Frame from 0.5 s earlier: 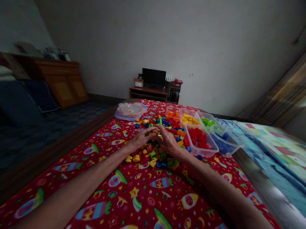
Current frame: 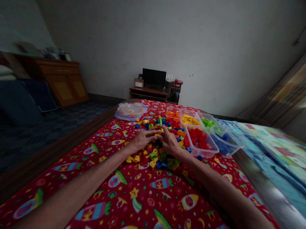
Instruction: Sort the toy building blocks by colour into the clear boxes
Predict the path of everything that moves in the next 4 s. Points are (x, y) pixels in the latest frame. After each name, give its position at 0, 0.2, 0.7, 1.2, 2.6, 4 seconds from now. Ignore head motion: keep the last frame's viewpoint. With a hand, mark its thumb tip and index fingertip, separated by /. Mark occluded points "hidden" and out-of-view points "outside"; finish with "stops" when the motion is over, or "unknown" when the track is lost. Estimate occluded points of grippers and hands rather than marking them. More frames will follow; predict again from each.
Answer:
left hand: (160, 138)/(160, 133) (160, 138)/(160, 130) (159, 137)/(156, 127) (159, 135)/(156, 131) (155, 130)/(157, 130) (144, 135)/(148, 132)
right hand: (159, 137)/(156, 128) (159, 137)/(157, 127) (161, 136)/(157, 125) (170, 130)/(166, 126) (165, 133)/(163, 132) (163, 139)/(161, 139)

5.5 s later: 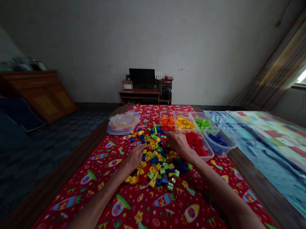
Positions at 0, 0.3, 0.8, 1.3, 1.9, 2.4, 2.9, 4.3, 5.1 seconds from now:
left hand: (141, 152)/(150, 147) (141, 152)/(150, 147) (141, 152)/(150, 147) (141, 151)/(150, 146) (141, 152)/(150, 147) (147, 151)/(153, 150) (153, 141)/(156, 138) (153, 146)/(155, 142) (153, 136)/(154, 142)
right hand: (169, 138)/(167, 139) (173, 131)/(171, 131) (181, 131)/(177, 129) (193, 133)/(191, 130) (169, 141)/(168, 141) (162, 148)/(162, 145) (163, 140)/(160, 138) (169, 133)/(167, 136) (160, 138)/(159, 138)

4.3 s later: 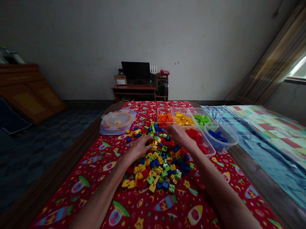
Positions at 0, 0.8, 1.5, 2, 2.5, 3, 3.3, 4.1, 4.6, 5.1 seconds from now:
left hand: (151, 146)/(154, 140) (151, 135)/(152, 141) (139, 133)/(140, 129) (152, 121)/(154, 124) (157, 129)/(157, 131) (160, 135)/(160, 127) (158, 133)/(159, 129) (142, 136)/(143, 137) (142, 136)/(143, 130) (151, 130)/(152, 127)
right hand: (168, 132)/(166, 135) (159, 137)/(158, 137) (175, 123)/(173, 123) (171, 126)/(169, 127) (170, 128)/(168, 131) (167, 133)/(164, 132) (164, 136)/(160, 132) (172, 122)/(171, 123) (154, 160)/(157, 157) (158, 145)/(153, 140)

